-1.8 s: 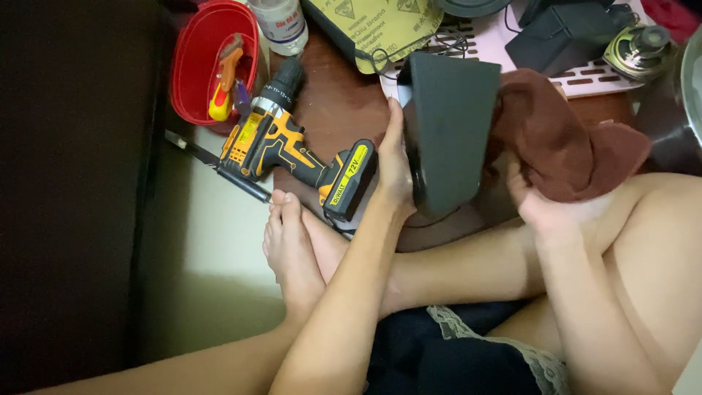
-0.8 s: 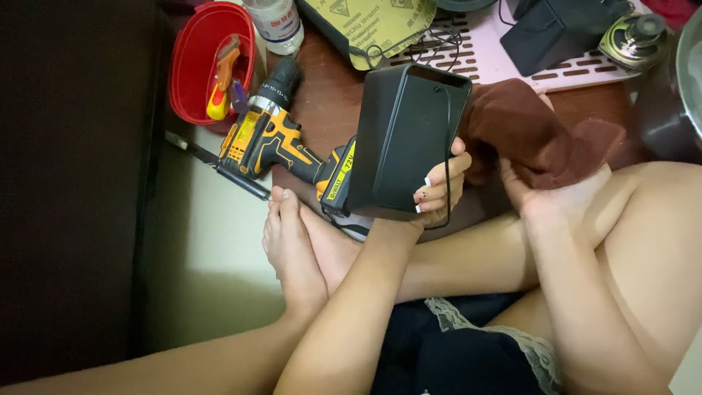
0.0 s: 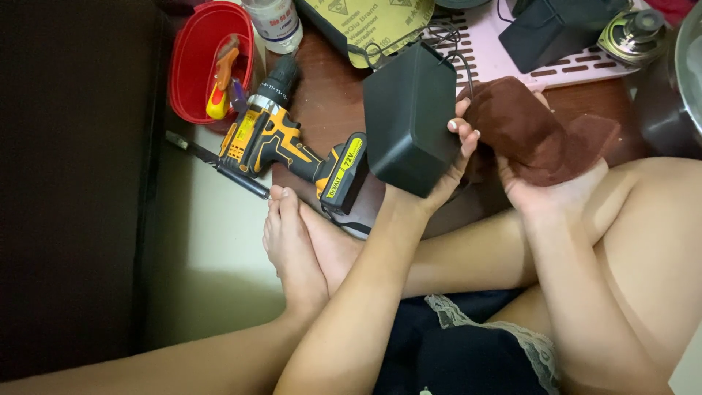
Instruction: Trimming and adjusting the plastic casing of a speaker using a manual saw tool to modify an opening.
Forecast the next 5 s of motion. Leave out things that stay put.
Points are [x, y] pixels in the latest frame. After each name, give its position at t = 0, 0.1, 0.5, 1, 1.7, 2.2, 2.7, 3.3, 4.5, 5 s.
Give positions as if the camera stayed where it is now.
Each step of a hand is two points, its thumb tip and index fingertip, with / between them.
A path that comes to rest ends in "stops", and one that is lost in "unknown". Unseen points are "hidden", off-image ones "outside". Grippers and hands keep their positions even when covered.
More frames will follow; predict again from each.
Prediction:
black plastic speaker with cable: [411, 118] [413, 119] [411, 123] [433, 108] [479, 128] [491, 113] [489, 112] [464, 142] [504, 123] [510, 121]
brown cloth: [535, 132] [535, 132] [534, 130] [534, 135] [534, 146] [545, 141] [544, 141] [516, 158] [544, 170] [553, 172]
left hand: [417, 114]/[460, 100] [416, 113]/[462, 100] [416, 119]/[461, 112] [378, 92]/[411, 100] [421, 86]/[446, 139] [421, 89]/[451, 118] [431, 88]/[457, 112] [483, 126]/[466, 133] [509, 172]/[475, 107] [511, 179]/[486, 100]
right hand: [581, 128]/[533, 94] [584, 127]/[533, 93] [587, 142]/[553, 120] [586, 128]/[552, 111] [544, 138]/[524, 119] [548, 136]/[527, 117] [542, 135]/[532, 123] [523, 149]/[512, 108] [562, 155]/[554, 139] [574, 149]/[560, 93]

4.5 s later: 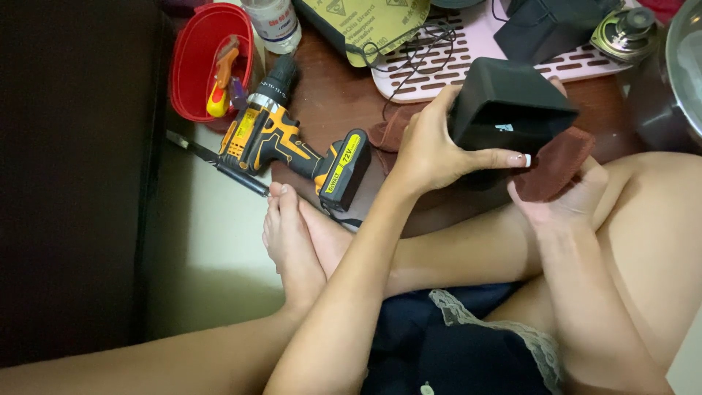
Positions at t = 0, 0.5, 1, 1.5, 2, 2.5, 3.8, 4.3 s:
black plastic speaker with cable: [509, 115] [515, 112] [512, 114] [514, 116] [510, 127] [471, 127] [467, 131] [462, 135]
brown cloth: [551, 162] [560, 164] [560, 164] [562, 169] [559, 156] [548, 111] [541, 122] [541, 122]
left hand: [514, 164]/[479, 99] [517, 171]/[490, 91] [514, 167]/[490, 93] [513, 176]/[493, 91] [514, 151]/[494, 110] [454, 79]/[462, 133] [457, 112]/[444, 117] [453, 118]/[441, 104]
right hand: [569, 147]/[561, 131] [582, 140]/[566, 83] [574, 147]/[563, 84] [577, 144]/[571, 87] [571, 124]/[560, 103] [511, 99]/[501, 106] [469, 102]/[466, 121] [460, 124]/[460, 134]

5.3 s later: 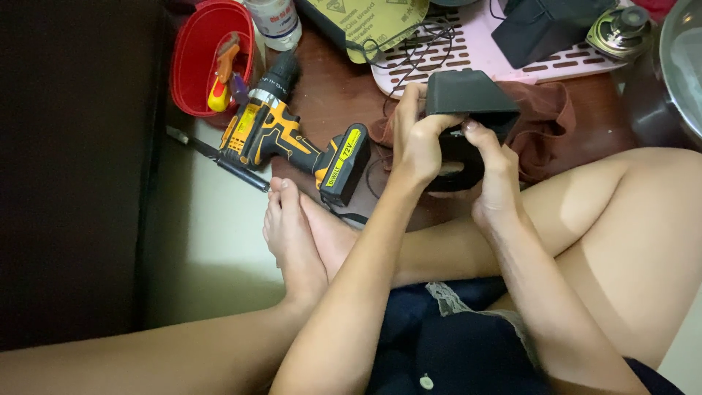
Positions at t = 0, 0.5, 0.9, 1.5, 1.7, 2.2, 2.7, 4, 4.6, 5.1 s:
black plastic speaker with cable: [467, 126] [447, 116] [475, 112] [478, 141] [478, 139] [495, 142] [494, 138] [485, 128] [494, 130] [501, 122]
left hand: [451, 117]/[444, 102] [406, 93]/[409, 89] [401, 102]/[430, 90] [455, 186]/[453, 103] [450, 187]/[456, 104] [457, 195]/[478, 104] [445, 189]/[467, 100] [468, 136]/[445, 74] [484, 137]/[448, 80] [465, 112]/[464, 74]
right hand: [469, 125]/[464, 122] [437, 149]/[460, 131] [475, 151]/[507, 110] [501, 175]/[514, 95] [500, 179]/[517, 102] [544, 152]/[535, 97] [539, 147]/[538, 127] [489, 158]/[523, 106] [515, 146]/[533, 103] [556, 131]/[533, 104]

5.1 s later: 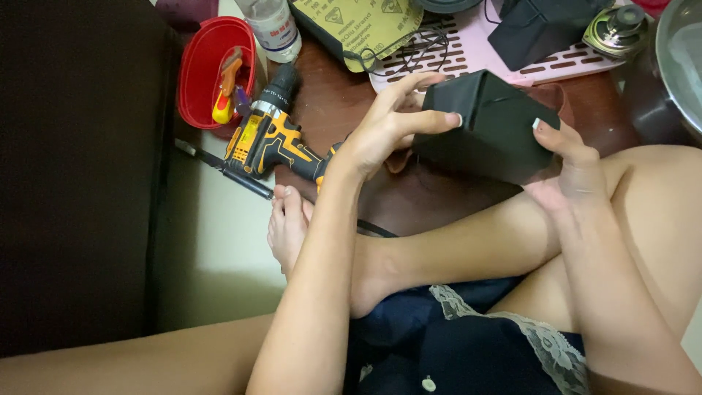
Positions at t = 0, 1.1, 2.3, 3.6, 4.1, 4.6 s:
black plastic speaker with cable: [486, 126] [466, 143] [443, 135] [426, 144] [442, 142] [414, 123]
left hand: [445, 118]/[447, 80] [461, 151]/[430, 108] [393, 172]/[400, 101] [393, 189]/[404, 114] [342, 95]/[343, 73] [262, 194]/[237, 205]
right hand: [541, 133]/[520, 107] [496, 152]/[494, 114] [453, 185]/[496, 129] [426, 191]/[452, 114] [433, 177]/[469, 111] [419, 164]/[426, 88]

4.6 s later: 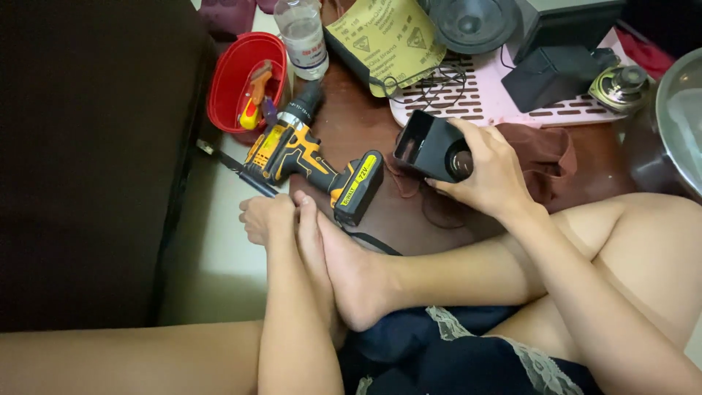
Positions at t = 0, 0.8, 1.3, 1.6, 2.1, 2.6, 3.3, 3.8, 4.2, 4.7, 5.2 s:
black plastic speaker with cable: [437, 148] [438, 146] [444, 147] [446, 147] [450, 153] [453, 134] [440, 148] [426, 132] [437, 128] stops
serrated saw knife with metal handle: [240, 171] [240, 170] [241, 174] [234, 146] [331, 69] [582, 125] [549, 121] [527, 126] [526, 162] [504, 173] [502, 173]
left hand: [277, 200]/[251, 208] [271, 192]/[266, 198] [267, 189]/[257, 203] [235, 152]/[239, 169] [344, 96]/[341, 113] [517, 178]/[497, 175] [421, 175]/[412, 108] [431, 150]/[398, 92] [416, 160]/[417, 90] [415, 166]/[414, 94] [415, 167]/[413, 91]
right hand: [435, 187]/[450, 119] [429, 181]/[454, 122] [430, 183]/[457, 120] [432, 182]/[463, 118] [455, 190]/[478, 121] [535, 147]/[531, 141] [540, 154]/[530, 151] [539, 158]/[532, 149] [539, 182]/[532, 183] [524, 190]/[522, 191] [522, 189]/[520, 196]

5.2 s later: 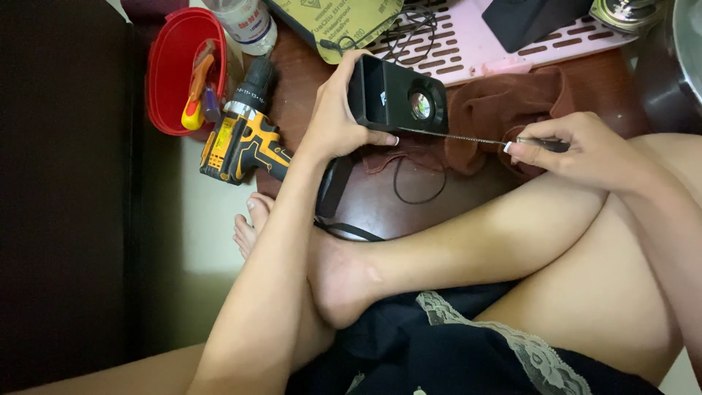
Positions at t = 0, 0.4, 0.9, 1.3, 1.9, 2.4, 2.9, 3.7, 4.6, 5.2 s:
black plastic speaker with cable: [399, 98] [399, 99] [401, 100] [404, 102] [402, 101] [396, 105] [400, 108] [400, 108] [395, 110] [394, 124]
serrated saw knife with metal handle: [488, 140] [488, 141] [491, 143] [492, 147] [502, 145] [500, 150] [498, 150] [498, 151] [534, 145] [536, 117]
left hand: [390, 145]/[371, 56] [390, 145]/[371, 57] [391, 142]/[376, 60] [392, 143]/[379, 61] [389, 142]/[378, 64] [377, 129]/[379, 64] [377, 133]/[383, 65] [374, 144]/[379, 65] [395, 129]/[371, 77] [372, 158]/[408, 81]
right hand: [518, 154]/[517, 160] [516, 154]/[515, 161] [522, 155]/[521, 163] [525, 161]/[524, 163] [537, 158]/[533, 154] [534, 161]/[530, 164] [530, 162]/[530, 167] [531, 163]/[529, 168] [562, 164]/[563, 170] [556, 157]/[554, 141]

